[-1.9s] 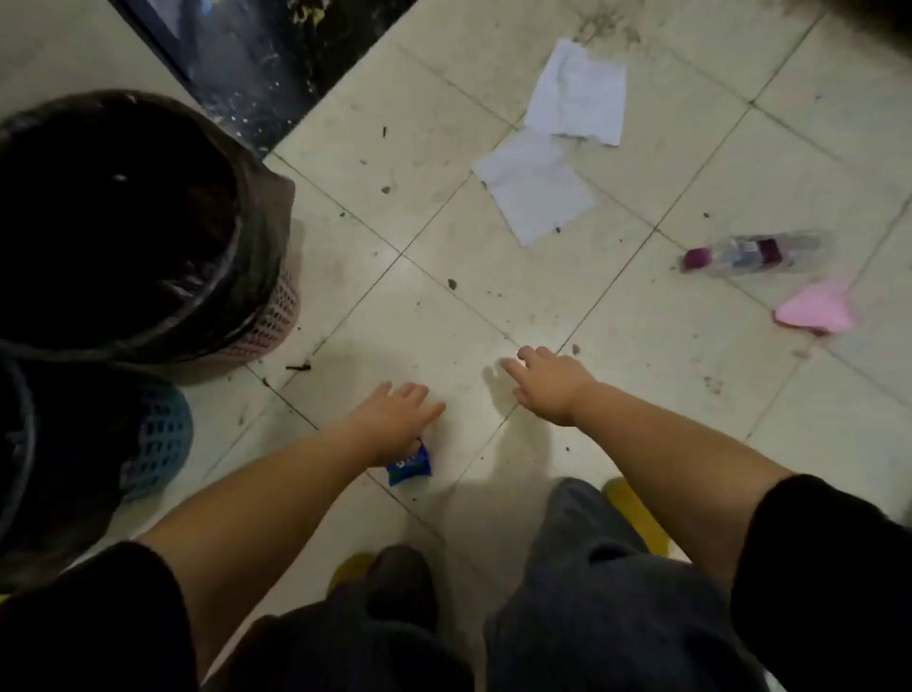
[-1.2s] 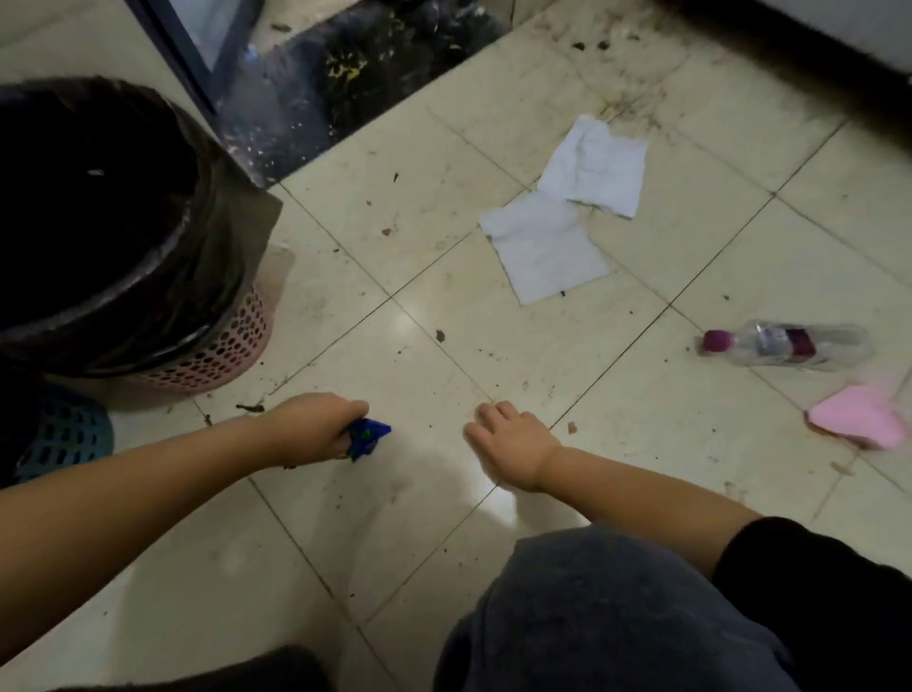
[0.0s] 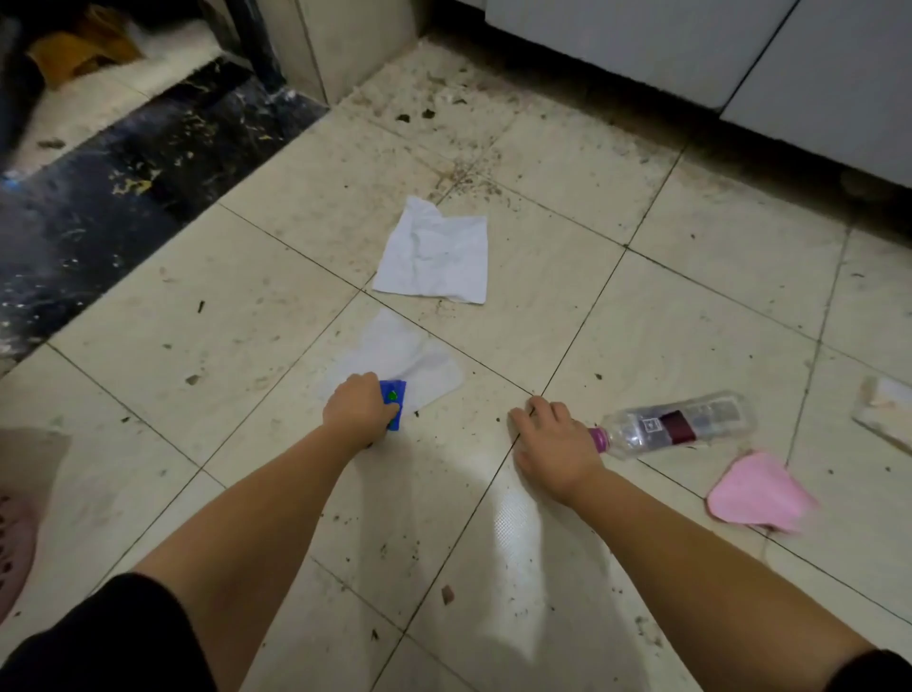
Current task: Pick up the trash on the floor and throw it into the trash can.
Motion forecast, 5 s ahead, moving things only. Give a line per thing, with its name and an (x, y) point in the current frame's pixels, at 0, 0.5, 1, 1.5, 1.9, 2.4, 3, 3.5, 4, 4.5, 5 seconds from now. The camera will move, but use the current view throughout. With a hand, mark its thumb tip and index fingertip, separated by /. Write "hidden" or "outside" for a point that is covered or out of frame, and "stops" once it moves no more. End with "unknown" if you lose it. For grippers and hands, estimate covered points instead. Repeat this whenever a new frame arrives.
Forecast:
blue snack wrapper: (392, 401) (472, 389) (502, 416) (347, 371) outside outside stops
smooth white tissue: (392, 362) (487, 375) (517, 403) (406, 348) outside outside stops
creased white tissue: (435, 255) (435, 255) (435, 255) (435, 255) (435, 255) (435, 255) (435, 255) (435, 255) (435, 255) (453, 304) (186, 247)
pink paper scrap: (761, 494) (761, 494) (750, 488) (550, 374) outside outside outside stops
clear bottle with purple cap: (673, 425) (673, 425) (673, 425) (673, 425) (673, 425) (673, 425) (673, 425) (673, 425) (635, 378) (633, 364) (395, 250)
left hand: (392, 405)/(372, 397) (469, 393)/(465, 390) (500, 418)/(496, 408) (347, 373)/(337, 358) outside outside outside (372, 288)/(378, 270) (480, 290)/(470, 247) (463, 325)/(461, 323) (181, 256)/(185, 252)
right hand: (526, 440)/(519, 413) (632, 418)/(637, 378) (747, 517)/(740, 504) (551, 378)/(548, 380) outside outside outside (564, 332)/(541, 298) (597, 377)/(588, 336) (593, 357)/(587, 320) (380, 281)/(374, 219)

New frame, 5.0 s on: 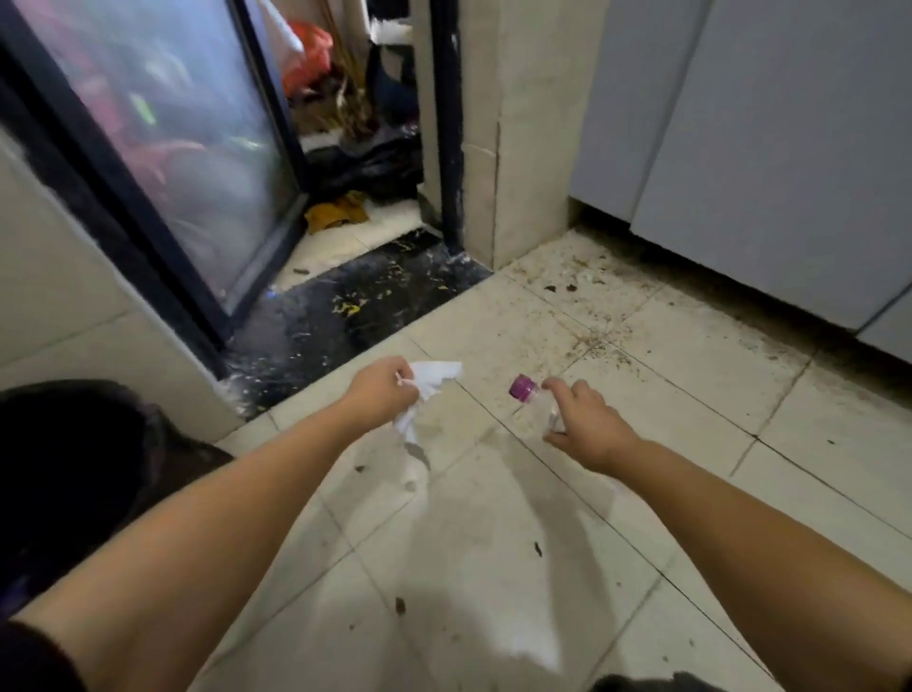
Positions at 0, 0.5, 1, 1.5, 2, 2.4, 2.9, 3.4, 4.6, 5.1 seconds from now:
creased white tissue: (423, 387) (42, 424) (81, 542) stops
clear bottle with purple cap: (556, 410) (168, 341) (81, 367) outside outside outside stops
left hand: (410, 388)/(414, 386) outside (0, 505)/(31, 470) outside outside outside (49, 384)/(38, 397) (703, 405)/(680, 404) (849, 665)/(867, 647) (791, 571)/(794, 544)
right hand: (541, 432)/(542, 382) (160, 380)/(156, 304) (78, 411)/(51, 328) outside outside outside (119, 337)/(139, 298) (814, 451)/(832, 420) outside outside

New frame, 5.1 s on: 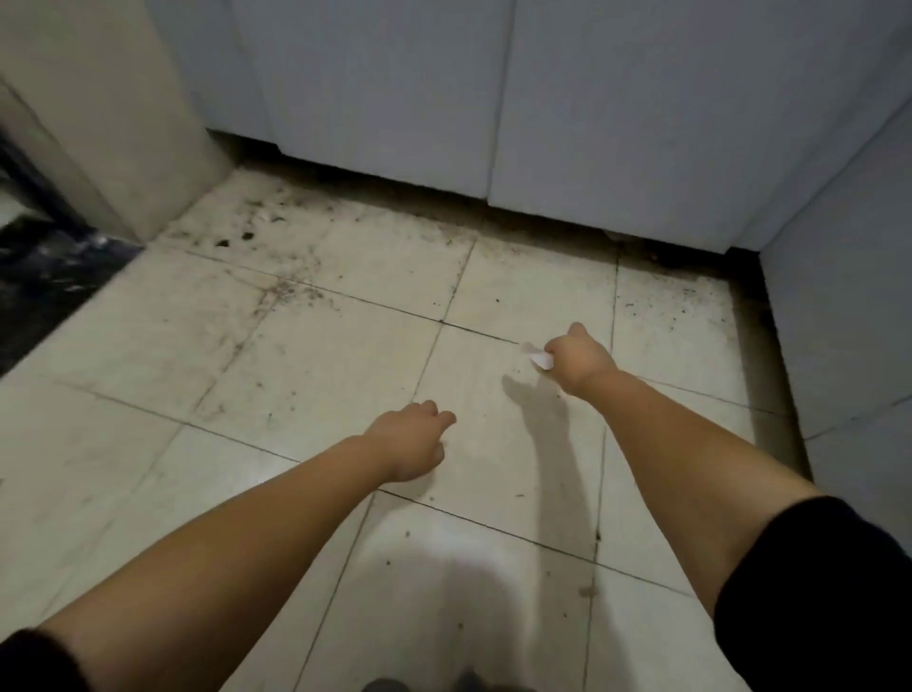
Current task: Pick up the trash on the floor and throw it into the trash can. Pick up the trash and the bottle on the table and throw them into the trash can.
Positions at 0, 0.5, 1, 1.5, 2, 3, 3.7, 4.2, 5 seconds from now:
stained folded tissue: (540, 358) outside outside outside outside stops
left hand: (442, 437)/(451, 409) outside outside outside unknown
right hand: (556, 359)/(553, 365) (10, 373)/(26, 375) outside outside unknown

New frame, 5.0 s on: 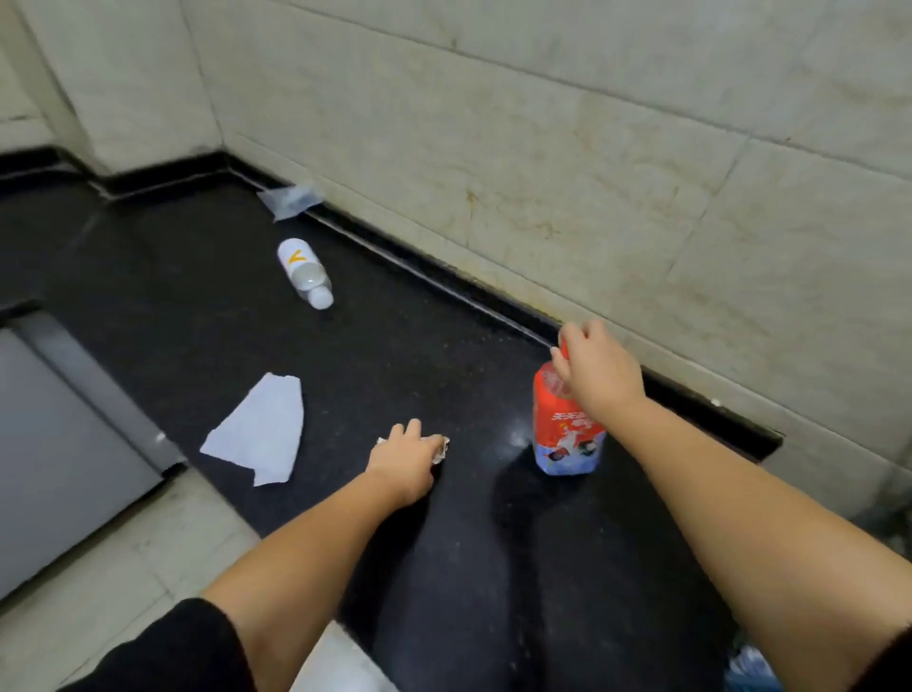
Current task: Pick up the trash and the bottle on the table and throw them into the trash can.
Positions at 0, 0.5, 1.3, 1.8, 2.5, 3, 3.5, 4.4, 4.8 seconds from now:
crumpled aluminum foil: (428, 449) (259, 468) outside hidden hidden outside outside stops
torn white tissue: (261, 429) (255, 411) (140, 691) hidden hidden outside outside stops
large red-and-blue labeled bottle: (567, 414) (407, 418) (384, 543) outside hidden outside outside outside outside
left hand: (424, 467)/(440, 435) (289, 453)/(247, 404) outside unknown
right hand: (554, 346)/(570, 341) (398, 326)/(412, 326) (333, 431)/(347, 414) outside unknown

